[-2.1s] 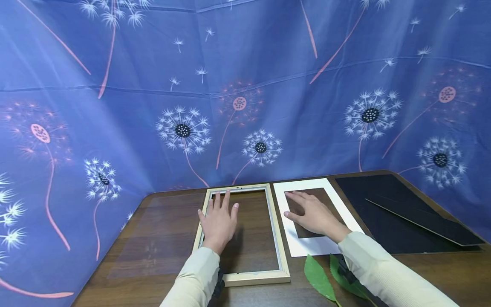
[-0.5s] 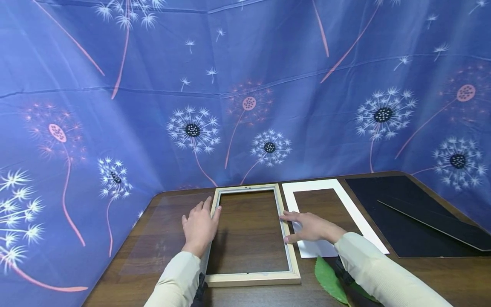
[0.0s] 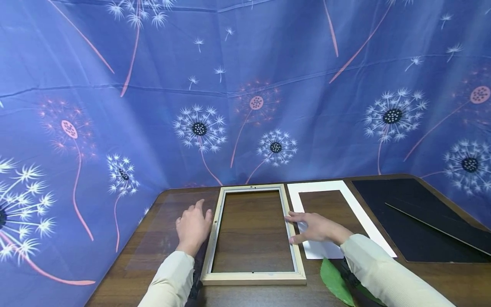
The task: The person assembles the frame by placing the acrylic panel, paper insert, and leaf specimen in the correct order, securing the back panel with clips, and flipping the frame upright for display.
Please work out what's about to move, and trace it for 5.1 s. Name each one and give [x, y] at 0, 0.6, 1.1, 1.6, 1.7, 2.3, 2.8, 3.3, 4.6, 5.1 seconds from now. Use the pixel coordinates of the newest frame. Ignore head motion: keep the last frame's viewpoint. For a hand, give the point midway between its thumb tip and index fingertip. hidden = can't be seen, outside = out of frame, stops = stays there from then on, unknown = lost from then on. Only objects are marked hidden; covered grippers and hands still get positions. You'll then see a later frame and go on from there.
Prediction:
clear acrylic panel: [170, 228] [170, 228] [170, 228] [170, 228] [170, 228] [170, 228] [170, 228] [170, 228] [171, 226] [171, 217]
left hand: [209, 206] [190, 213] [175, 221] [161, 231] [159, 232] [153, 245] [151, 248] [150, 251] [134, 225] [136, 220]

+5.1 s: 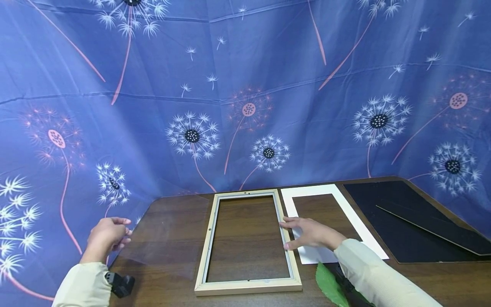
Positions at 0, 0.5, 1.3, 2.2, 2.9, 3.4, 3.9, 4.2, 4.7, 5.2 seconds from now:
clear acrylic panel: [163, 225] [178, 218] [201, 206] [234, 213] [241, 229] [244, 232] [245, 234] stops

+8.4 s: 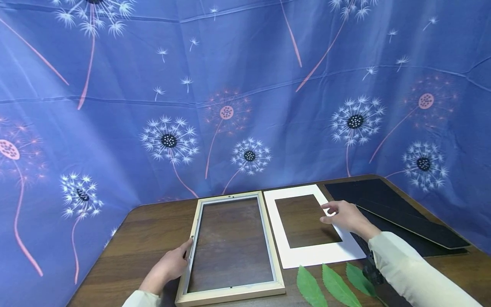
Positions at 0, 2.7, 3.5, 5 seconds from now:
white paper mat insert: [306, 221] [306, 217] [310, 213] [282, 210]
right hand: [328, 215] [344, 213] [347, 204] [318, 205]

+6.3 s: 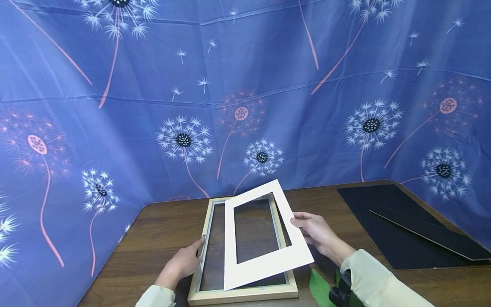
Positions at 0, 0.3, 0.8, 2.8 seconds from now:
white paper mat insert: [262, 228] [258, 228] [251, 231] [241, 237]
right hand: [297, 220] [291, 221] [285, 224] [279, 232]

